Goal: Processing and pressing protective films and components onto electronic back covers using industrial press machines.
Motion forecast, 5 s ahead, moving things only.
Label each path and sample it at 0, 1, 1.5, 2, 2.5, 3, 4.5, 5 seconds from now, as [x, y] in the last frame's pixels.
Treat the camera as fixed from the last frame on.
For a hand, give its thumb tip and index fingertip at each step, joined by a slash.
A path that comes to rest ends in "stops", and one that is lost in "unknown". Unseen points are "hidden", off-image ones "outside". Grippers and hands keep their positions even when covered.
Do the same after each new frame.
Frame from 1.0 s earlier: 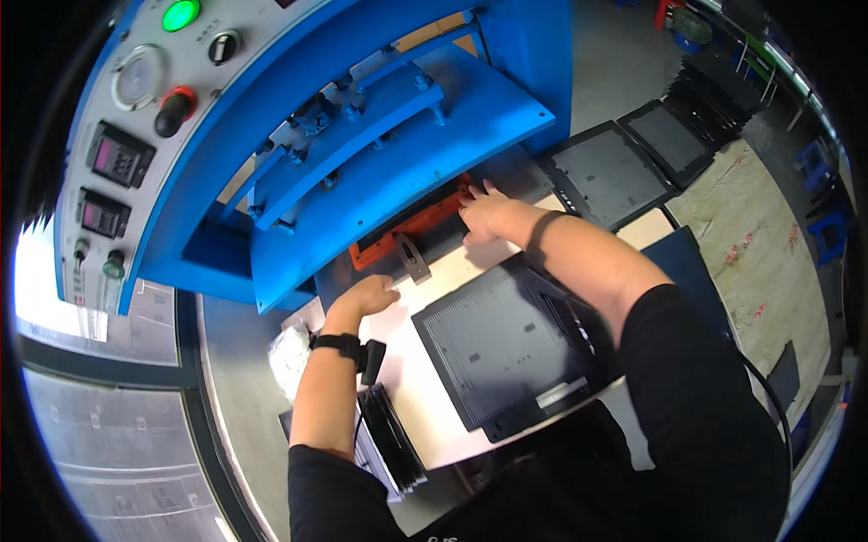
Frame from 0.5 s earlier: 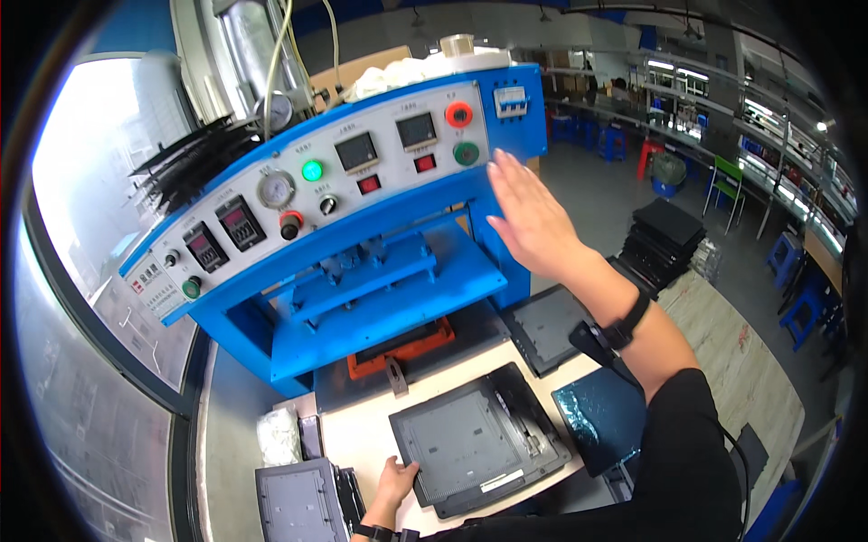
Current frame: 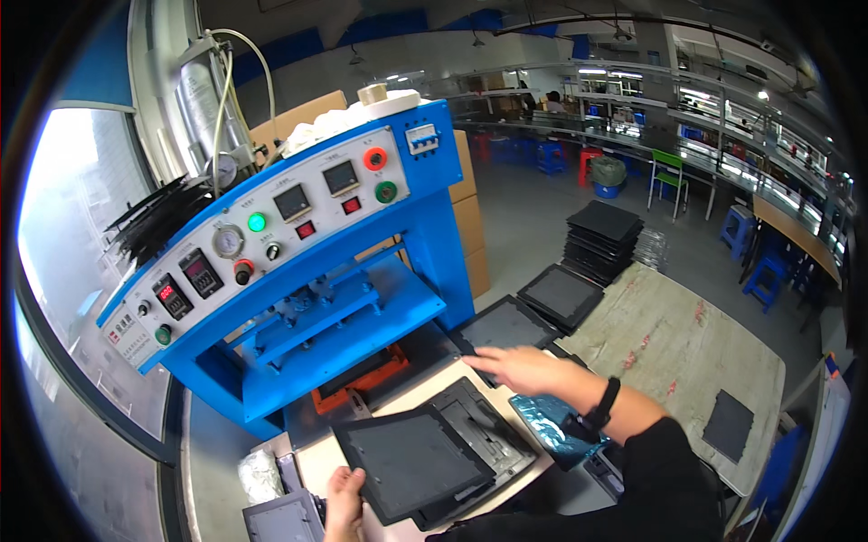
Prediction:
dark grey plastic back cover: [411, 461] [443, 436] [407, 440] [398, 433] [379, 439] [385, 440] [385, 387] [513, 376]
left hand: [360, 471]/[357, 475] [372, 465]/[363, 437] [349, 459]/[346, 442] [324, 453]/[275, 425] [343, 459]/[331, 450] [330, 454]/[308, 429] [317, 439]/[314, 423] [433, 407]/[437, 411]
right hand: [498, 382]/[466, 360] [517, 411]/[524, 390] [519, 410]/[523, 351] [498, 433]/[479, 417] [486, 457]/[481, 406] [507, 422]/[491, 412] [528, 392]/[530, 383] [542, 439]/[533, 427]

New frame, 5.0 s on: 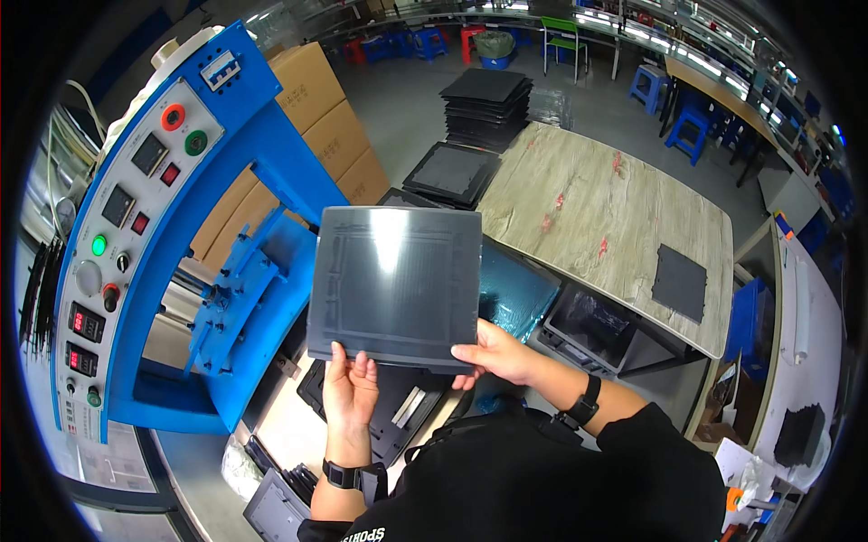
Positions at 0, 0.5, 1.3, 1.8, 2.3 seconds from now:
dark grey plastic back cover: [396, 286] [483, 166] [447, 171] [456, 171] [456, 171]
left hand: [332, 345]/[338, 348] [347, 354]/[359, 352] [362, 435]/[373, 434] [345, 388]/[353, 388] [410, 399]/[418, 395]
right hand: [456, 347]/[445, 334] [510, 205]/[504, 206] [476, 193]/[480, 202] [573, 223]/[570, 229] unknown

